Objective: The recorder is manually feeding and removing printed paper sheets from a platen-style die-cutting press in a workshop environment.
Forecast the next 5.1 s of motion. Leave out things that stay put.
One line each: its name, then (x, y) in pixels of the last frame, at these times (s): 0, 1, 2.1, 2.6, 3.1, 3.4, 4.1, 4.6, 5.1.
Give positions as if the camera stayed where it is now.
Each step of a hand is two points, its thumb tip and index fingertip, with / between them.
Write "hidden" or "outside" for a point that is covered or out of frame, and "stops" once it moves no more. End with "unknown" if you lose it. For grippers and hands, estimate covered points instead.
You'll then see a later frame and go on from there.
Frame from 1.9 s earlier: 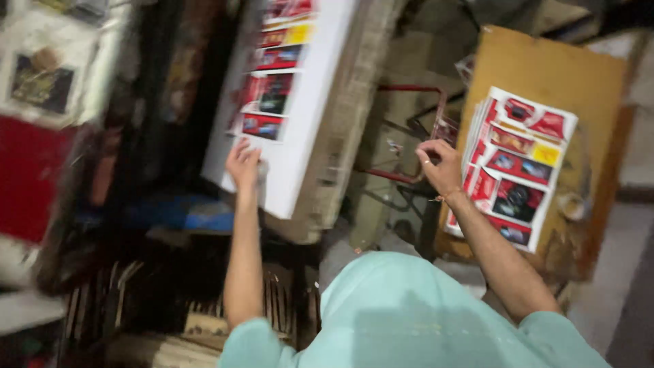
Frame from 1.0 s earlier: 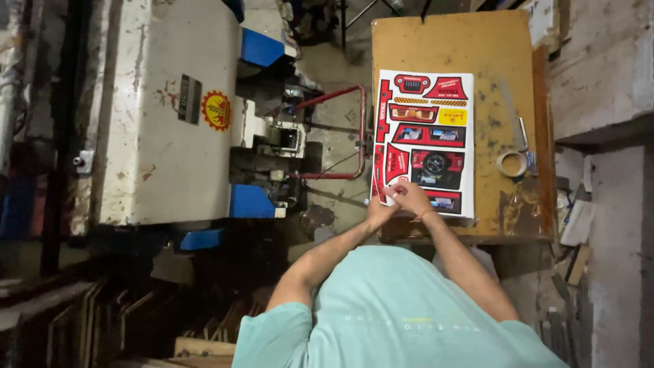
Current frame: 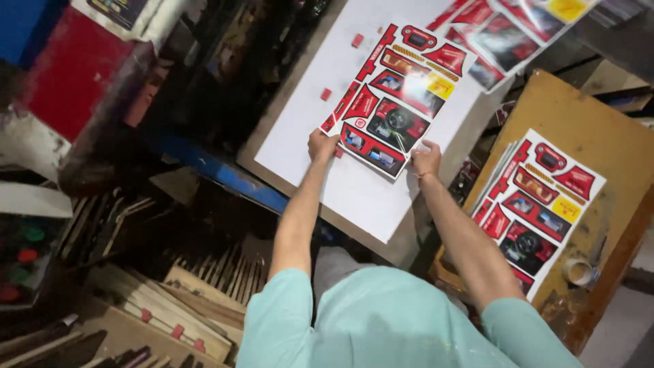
red printed sticker sheet: (396, 100) hidden (364, 81) (364, 81) hidden hidden hidden hidden hidden
red printed sticker sheet: (533, 213) (529, 239) (499, 127) (398, 90) (322, 67) stops
red printed sticker sheet: hidden hidden (544, 216) (544, 216) (544, 216) (546, 240) (536, 225) (462, 113) (390, 87)
left hand: (341, 137)/(334, 133) (415, 224)/(414, 214) (426, 187)/(420, 175) (342, 129)/(335, 127) (303, 155)/(297, 145) (403, 211)/(400, 199) (519, 259)/(512, 247) (388, 170)/(384, 162) (333, 130)/(327, 129)
right hand: (415, 151)/(424, 139) (456, 262)/(474, 263) (493, 217)/(494, 199) (408, 151)/(417, 140) (473, 208)/(480, 206) (466, 259)/(480, 263) (529, 282)/(532, 273) (474, 195)/(481, 176) (408, 153)/(415, 138)

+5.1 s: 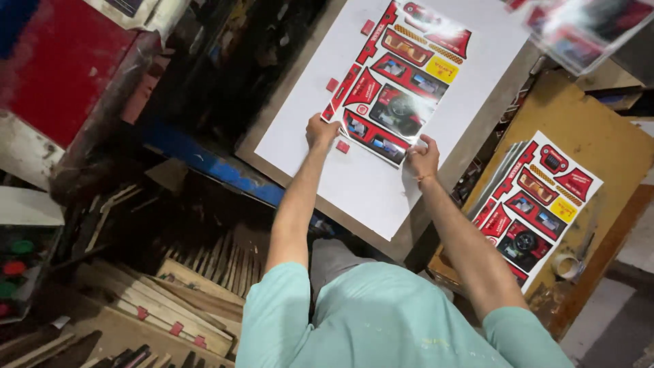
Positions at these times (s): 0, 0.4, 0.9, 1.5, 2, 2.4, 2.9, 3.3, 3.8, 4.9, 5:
red printed sticker sheet: (401, 82) (372, 56) (372, 56) (372, 56) (372, 56) hidden hidden hidden hidden hidden hidden
red printed sticker sheet: (533, 210) (533, 210) (555, 246) (569, 256) (525, 170) (407, 86) (563, 48) stops
red printed sticker sheet: hidden hidden hidden hidden (549, 227) (549, 227) (549, 227) (546, 235) (541, 229) (406, 76) (409, 81)
left hand: (338, 124)/(333, 123) (314, 124)/(305, 116) (436, 238)/(436, 228) (511, 264)/(509, 252) (388, 163)/(385, 155) (337, 123)/(331, 122) (320, 120)/(313, 111) (427, 224)/(426, 213) (498, 266)/(491, 252) (345, 116)/(336, 116) (344, 117)/(336, 117)
right hand: (414, 151)/(422, 136) (472, 185)/(476, 179) (468, 253)/(474, 258) (517, 277)/(519, 268) (473, 205)/(480, 187) (412, 154)/(420, 142) (480, 192)/(482, 189) (462, 253)/(473, 258) (511, 274)/(515, 268) (421, 139)/(429, 127) (427, 140)/(432, 127)

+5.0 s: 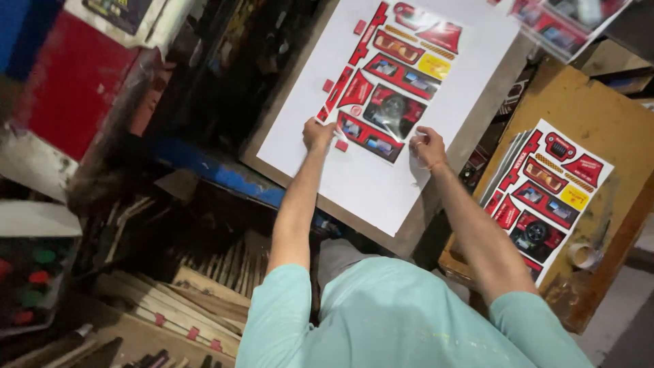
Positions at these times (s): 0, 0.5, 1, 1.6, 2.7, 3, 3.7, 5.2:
red printed sticker sheet: (393, 82) (355, 47) hidden hidden (411, 1) outside outside hidden
red printed sticker sheet: (544, 199) (544, 199) (548, 229) (544, 207) (513, 139) (614, 218) (565, 224) (394, 81)
left hand: (333, 124)/(326, 124) (339, 185)/(332, 175) (472, 272)/(474, 258) (522, 239)/(521, 221) (418, 19)/outside outside (451, 213)/(444, 208) (303, 117)/(298, 113)
right hand: (418, 138)/(422, 125) (480, 226)/(492, 229) (479, 247)/(485, 249) (515, 248)/(511, 229) (534, 210)/(557, 204) (541, 286)/(565, 287) (497, 256)/(508, 251) (439, 145)/(441, 136)

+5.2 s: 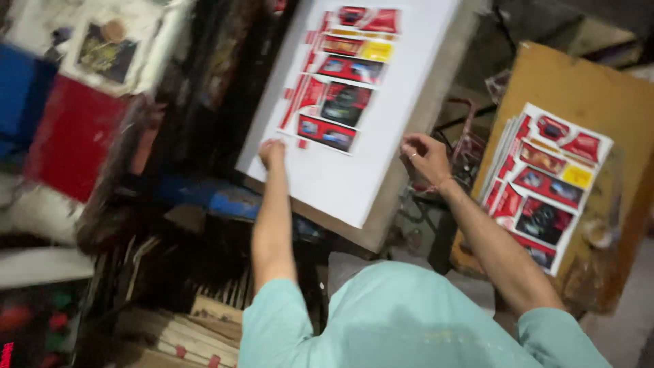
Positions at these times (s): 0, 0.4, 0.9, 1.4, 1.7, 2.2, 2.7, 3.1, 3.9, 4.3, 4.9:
red printed sticker sheet: (547, 186) (547, 186) (545, 196) (537, 190) (531, 163) (377, 81) (318, 67) (318, 67) (318, 67) (318, 67) hidden
red printed sticker sheet: hidden hidden hidden hidden (542, 184) (542, 184) (542, 184) (505, 187) (518, 170) (415, 74) (349, 68)
left hand: (281, 136)/(276, 134) (346, 190)/(336, 173) (458, 221)/(452, 208) (511, 217)/(497, 192) (482, 182)/(476, 162) (332, 127)/(321, 128) (366, 160)/(359, 142) (441, 205)/(436, 196) (498, 190)/(489, 180) (355, 136)/(350, 128) (295, 123)/(289, 123)
right hand: (406, 150)/(407, 140) (499, 254)/(536, 237) (499, 251)/(530, 239) (522, 249)/(532, 234) (533, 210)/(527, 196) (407, 129)/(414, 114) (429, 242)/(417, 243) (615, 317)/(590, 304) (533, 211)/(536, 200) (442, 137)/(446, 116) (403, 118)/(404, 107)

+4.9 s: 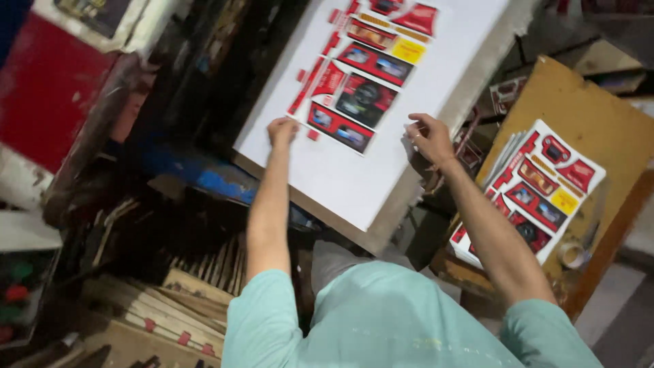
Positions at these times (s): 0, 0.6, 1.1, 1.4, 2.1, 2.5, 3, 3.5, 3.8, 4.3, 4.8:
red printed sticker sheet: (533, 199) (563, 215) (567, 230) (581, 237) (355, 84) (342, 82) stops
red printed sticker sheet: hidden hidden hidden (527, 189) (527, 189) (527, 189) (527, 189) (510, 189) (504, 177) (414, 75) (372, 64)
left hand: (296, 118)/(289, 118) (398, 215)/(393, 205) (481, 239)/(469, 227) (520, 242)/(512, 223) (310, 120)/(300, 118) (288, 117)/(280, 113) (369, 191)/(365, 183) (480, 250)/(478, 234) (510, 227)/(499, 208) (350, 145)/(344, 139) (312, 106)/(302, 105)
right hand: (414, 128)/(416, 117) (463, 221)/(476, 225) (500, 241)/(500, 236) (514, 236)/(511, 220) (386, 124)/(399, 115) (412, 137)/(413, 125) (450, 214)/(465, 222) (480, 230)/(480, 224) (510, 235)/(513, 222) (442, 163)/(447, 140) (397, 124)/(398, 110)

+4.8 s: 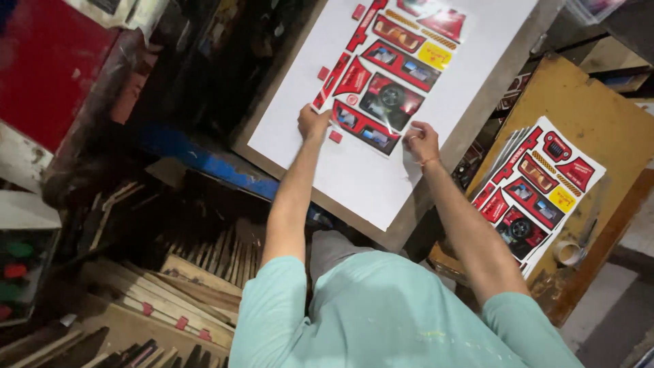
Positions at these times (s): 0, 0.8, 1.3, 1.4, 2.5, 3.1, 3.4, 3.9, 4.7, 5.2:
red printed sticker sheet: (390, 74) hidden hidden hidden (546, 24) hidden hidden hidden hidden hidden
red printed sticker sheet: (533, 196) (527, 217) (514, 201) (511, 201) (373, 76) hidden hidden hidden (496, 40) hidden
red printed sticker sheet: hidden hidden hidden hidden (525, 202) (525, 202) (520, 213) (523, 209) (392, 79) (361, 56)
left hand: (329, 111)/(319, 110) (420, 221)/(419, 213) (489, 243)/(483, 234) (505, 243)/(500, 234) (316, 113)/(309, 113) (368, 193)/(364, 183) (454, 251)/(455, 236) (516, 250)/(507, 232) (334, 121)/(326, 120) (301, 114)/(292, 109)
right hand: (411, 135)/(412, 121) (459, 228)/(467, 234) (502, 247)/(507, 240) (507, 251)/(512, 241) (400, 134)/(403, 123) (455, 232)/(469, 238) (471, 235)/(475, 237) (516, 260)/(521, 250) (405, 141)/(415, 130) (454, 155)/(457, 150)

